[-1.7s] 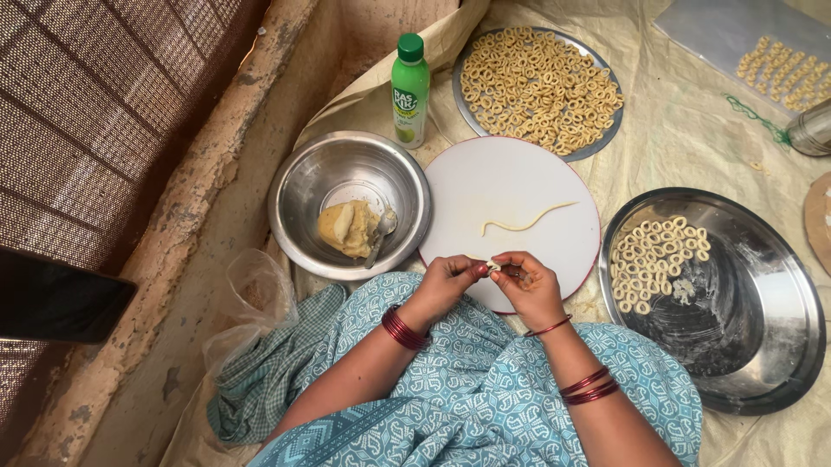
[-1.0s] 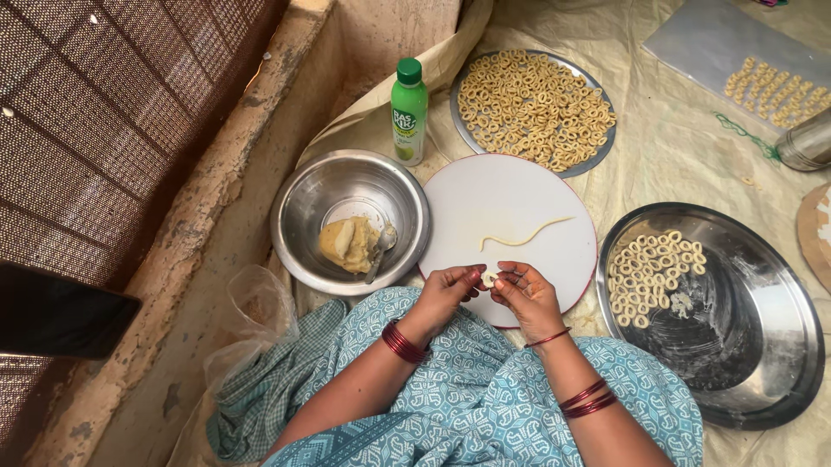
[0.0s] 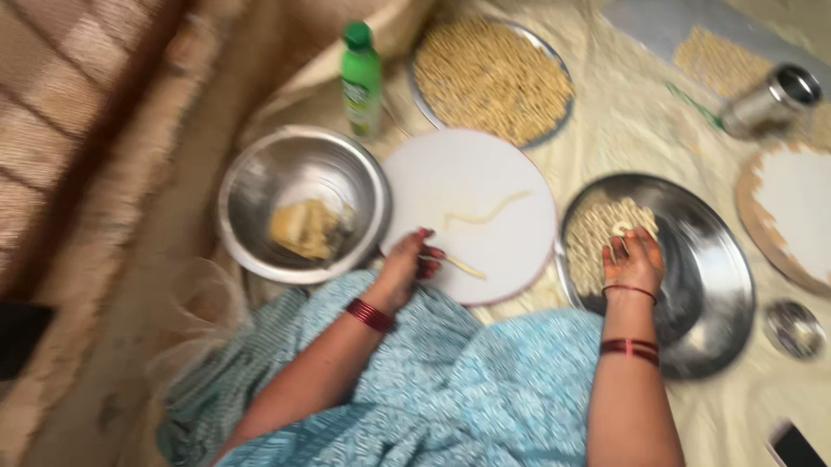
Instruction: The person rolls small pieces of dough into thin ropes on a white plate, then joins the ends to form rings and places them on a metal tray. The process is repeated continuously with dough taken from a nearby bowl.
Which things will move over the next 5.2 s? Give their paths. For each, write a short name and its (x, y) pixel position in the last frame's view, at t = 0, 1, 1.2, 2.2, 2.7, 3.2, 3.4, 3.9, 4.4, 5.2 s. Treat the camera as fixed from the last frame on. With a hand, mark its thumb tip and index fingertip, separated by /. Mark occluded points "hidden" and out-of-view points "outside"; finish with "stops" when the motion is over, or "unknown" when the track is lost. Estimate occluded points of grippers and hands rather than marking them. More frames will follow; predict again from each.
thin dough rope: (488, 217) (488, 217) (488, 217) (488, 217) (500, 220) (451, 245) (455, 246) (461, 244) (461, 247) (457, 250)
left hand: (418, 230)/(433, 235) (430, 233)/(443, 242) (429, 233)/(442, 243) (420, 236)/(429, 235) (431, 237)/(437, 238) (449, 252)/(451, 248) (449, 252)/(450, 253) (447, 245)/(458, 250) (456, 255)/(461, 260) (444, 243)/(443, 244)
right hand: (631, 235)/(640, 230) (605, 300)/(609, 298) (612, 282)/(614, 285) (472, 240)/(473, 234) (469, 242)/(468, 236) (456, 248)/(450, 241) (460, 251)/(454, 242) (485, 242)/(482, 231) (471, 261)/(468, 251) (463, 257)/(467, 247)

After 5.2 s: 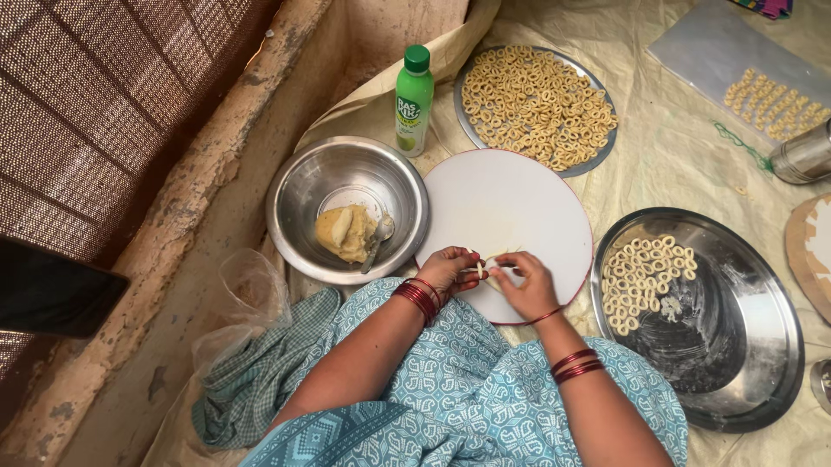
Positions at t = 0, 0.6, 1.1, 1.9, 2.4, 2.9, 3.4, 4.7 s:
left hand: (475, 255)/(474, 256) (475, 253)/(476, 249) (474, 251)/(475, 245) (480, 257)/(484, 253) (485, 265)/(486, 264) (487, 268)/(488, 264) (482, 256)/(486, 260) (481, 254)/(489, 264)

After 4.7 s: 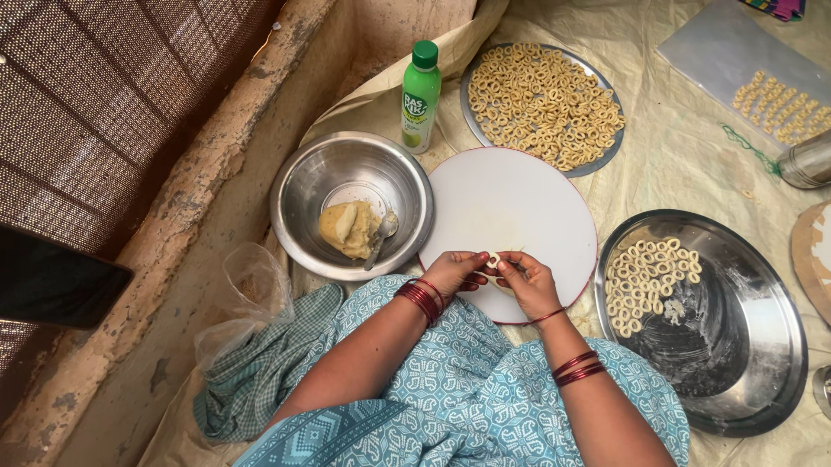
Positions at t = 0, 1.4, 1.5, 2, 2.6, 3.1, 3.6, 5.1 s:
small dough ring: (493, 261) (491, 257) (492, 256) (596, 236) (637, 344) hidden hidden hidden
left hand: (485, 254)/(493, 264) (480, 246)/(484, 262) (478, 246)/(486, 260) (474, 254)/(481, 256) (470, 247)/(480, 257) (463, 239)/(480, 256) (457, 236)/(476, 252) (477, 251)/(487, 265)
right hand: (501, 264)/(495, 258) (500, 263)/(496, 257) (500, 262)/(497, 256) (599, 248)/(602, 243) (670, 326)/(660, 328) (664, 318)/(658, 329) (617, 273)/(622, 271) (512, 268)/(509, 241)

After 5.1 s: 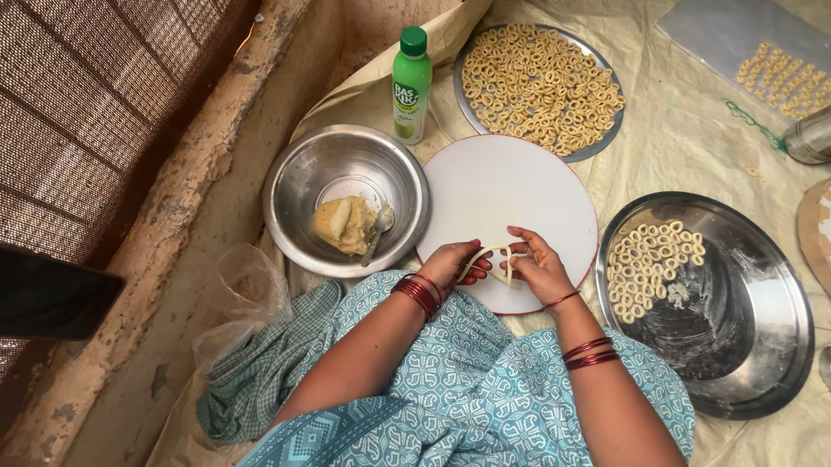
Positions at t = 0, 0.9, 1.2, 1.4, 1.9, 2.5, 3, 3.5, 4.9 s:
small dough ring: hidden hidden (470, 266) (471, 260) (480, 241) (491, 248) (488, 251) (491, 250) (586, 245)
left hand: (475, 242)/(486, 256) (482, 248)/(489, 260) (473, 243)/(483, 244) (468, 239)/(475, 240) (472, 237)/(475, 231) (486, 254)/(486, 234) (485, 254)/(484, 247) (484, 252)/(486, 257) (473, 248)/(481, 249)
right hand: (512, 258)/(508, 231) (501, 252)/(499, 245) (520, 241)/(519, 233) (489, 269)/(481, 255) (491, 250)/(489, 238) (501, 248)/(497, 242) (494, 257)/(494, 239) (495, 259)/(496, 242) (591, 242)/(599, 233)

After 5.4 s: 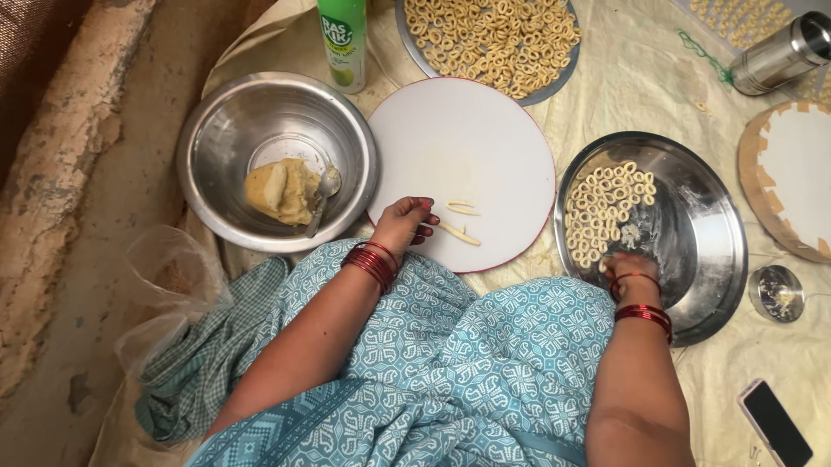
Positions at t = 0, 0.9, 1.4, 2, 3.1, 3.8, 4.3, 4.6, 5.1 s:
thin dough rope: (461, 208) (461, 208) (453, 212) (442, 231) (457, 231) (458, 227) (455, 226) (456, 226) (448, 222)
left hand: (426, 207)/(433, 206) (430, 209)/(436, 209) (428, 207)/(434, 208) (413, 187)/(438, 201) (445, 225)/(442, 231) (445, 224)/(444, 234) (439, 218)/(439, 234) (442, 224)/(440, 234) (432, 206)/(443, 226)
right hand: (605, 260)/(611, 256) (540, 214)/(536, 205) (452, 216)/(458, 211) (453, 221)/(447, 217) (449, 240)/(445, 224) (448, 232)/(443, 222) (447, 231)/(444, 222) (447, 234)/(441, 219) (451, 228)/(445, 216)

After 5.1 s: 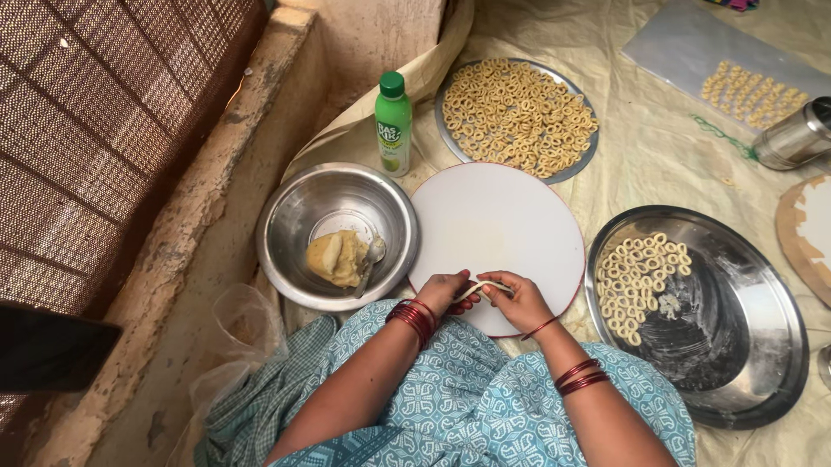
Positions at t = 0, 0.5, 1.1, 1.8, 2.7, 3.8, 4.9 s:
thin dough rope: (480, 284) (486, 285) (487, 278) (474, 282) (485, 285) (474, 270) (434, 287)
left hand: (466, 270)/(476, 289) (475, 282)/(475, 292) (473, 285)/(475, 289) (475, 282)/(471, 282) (475, 280)/(472, 278) (456, 255)/(467, 261) (392, 239)/(465, 235)
right hand: (484, 290)/(478, 280) (485, 289)/(480, 280) (501, 274)/(496, 269) (499, 278)/(497, 267) (483, 292)/(479, 280) (490, 278)/(484, 270) (460, 284)/(462, 267)

